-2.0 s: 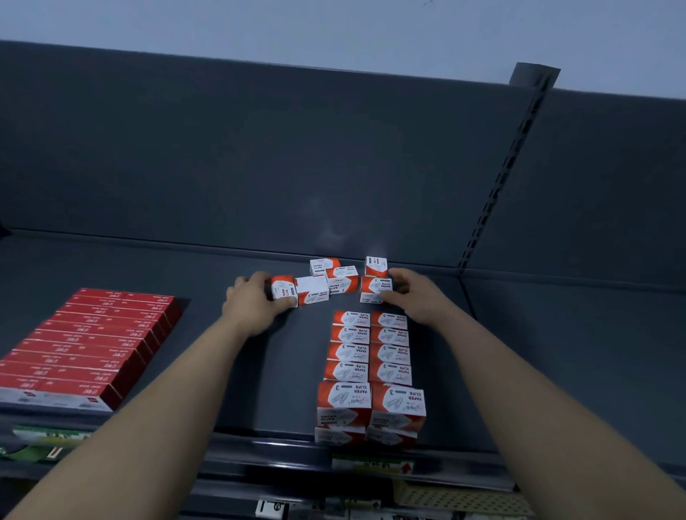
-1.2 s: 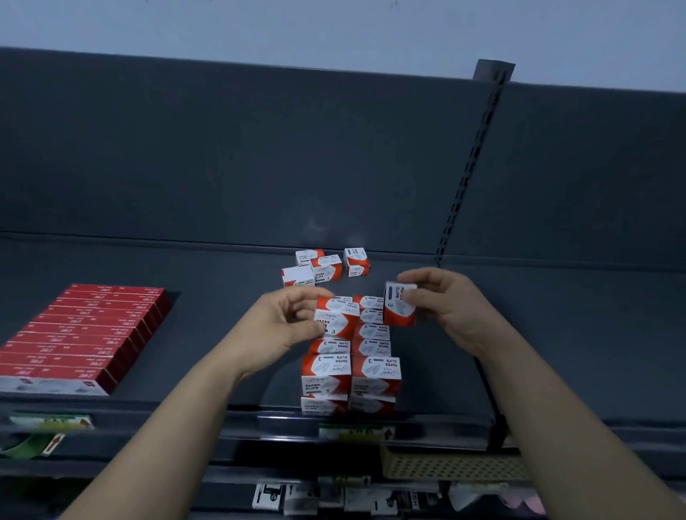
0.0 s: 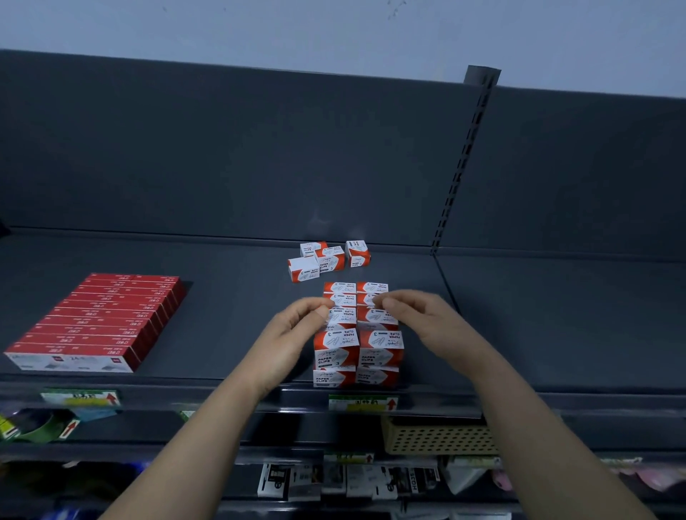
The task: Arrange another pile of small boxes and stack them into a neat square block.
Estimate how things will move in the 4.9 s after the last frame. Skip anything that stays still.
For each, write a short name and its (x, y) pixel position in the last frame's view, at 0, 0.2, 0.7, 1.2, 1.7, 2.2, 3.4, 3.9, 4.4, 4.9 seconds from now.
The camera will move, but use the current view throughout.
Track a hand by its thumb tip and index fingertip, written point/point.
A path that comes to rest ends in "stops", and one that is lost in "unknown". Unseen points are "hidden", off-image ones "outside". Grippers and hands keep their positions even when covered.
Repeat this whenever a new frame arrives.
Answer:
small red and white paper clip box: (303, 268) (303, 268) (303, 268) (303, 268) (303, 268) (301, 264) (328, 264) (341, 298) (344, 303) (343, 305)
small red and white paper clip box: (330, 258) (330, 258) (330, 258) (330, 258) (330, 258) (330, 259) (395, 280) (386, 300) (383, 303) (380, 308)
left hand: (329, 308)/(338, 304) (344, 321)/(342, 304) (362, 358)/(348, 305) (356, 361)/(346, 302) (298, 268)/(286, 250) (305, 267)/(292, 257) (333, 271)/(325, 255) (343, 290)/(362, 275) (339, 298)/(352, 295) (337, 299)/(347, 298)
right hand: (381, 300)/(370, 300) (366, 364)/(372, 306) (370, 367)/(378, 312) (374, 359)/(381, 304) (375, 267)/(367, 253) (340, 262)/(335, 251) (404, 277)/(398, 271) (403, 300)/(399, 287) (393, 313)/(390, 297) (390, 307)/(382, 303)

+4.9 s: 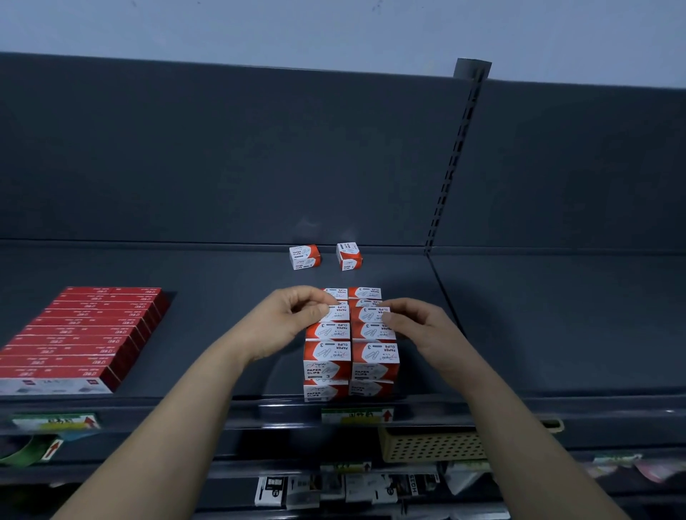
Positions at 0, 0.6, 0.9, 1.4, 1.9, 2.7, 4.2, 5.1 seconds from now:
small red and white paper clip box: (304, 256) (304, 256) (305, 257) (311, 259) (328, 293) (333, 298) stops
small red and white paper clip box: (348, 255) (348, 255) (349, 253) (351, 258) (375, 288) (372, 297) stops
small red and white paper clip box: (336, 293) (336, 293) (336, 293) (336, 293) (336, 293) (336, 293) (334, 292) (321, 276)
left hand: (327, 308)/(337, 306) (292, 258)/(294, 253) (293, 253)/(285, 241) (306, 263)/(297, 251) (319, 294)/(315, 283) (308, 282)/(310, 291) (327, 289)/(328, 290) (311, 268)/(315, 263)
right hand: (383, 314)/(374, 310) (380, 264)/(378, 250) (357, 255)/(355, 237) (346, 267)/(350, 249) (380, 293)/(376, 276) (392, 276)/(381, 271) (379, 288)/(370, 280) (389, 280)/(377, 274)

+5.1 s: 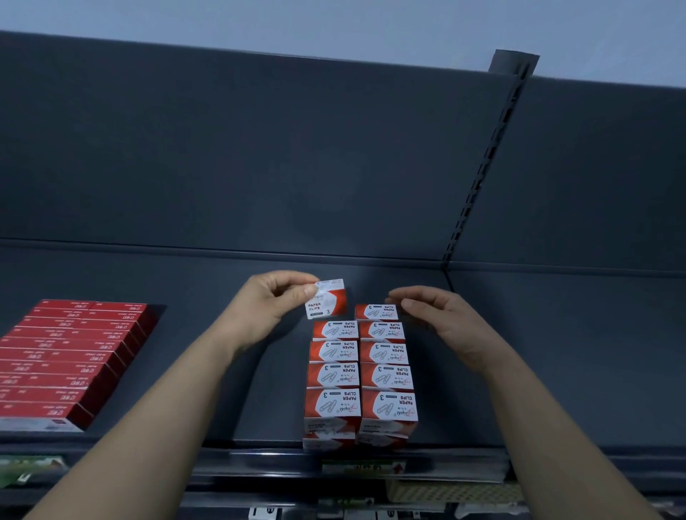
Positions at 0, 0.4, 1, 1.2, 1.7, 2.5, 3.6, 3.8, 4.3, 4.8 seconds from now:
small red and white paper clip box: (326, 299) (337, 309) (345, 315) stops
left hand: (315, 291)/(319, 284) (324, 301)/(336, 309) (325, 300)/(342, 300) (325, 301)/(345, 311) (321, 335)/(347, 333) (369, 434)/(340, 324) (347, 436)/(344, 352) (345, 432)/(348, 353) (365, 454)/(305, 324) (366, 387)/(352, 348)
right hand: (404, 306)/(390, 298) (390, 305)/(375, 300) (400, 311)/(356, 330) (401, 310)/(356, 328) (407, 334)/(361, 337) (407, 373)/(385, 340) (378, 430)/(389, 360) (379, 429)/(389, 363) (397, 461)/(420, 358) (375, 452)/(390, 355)

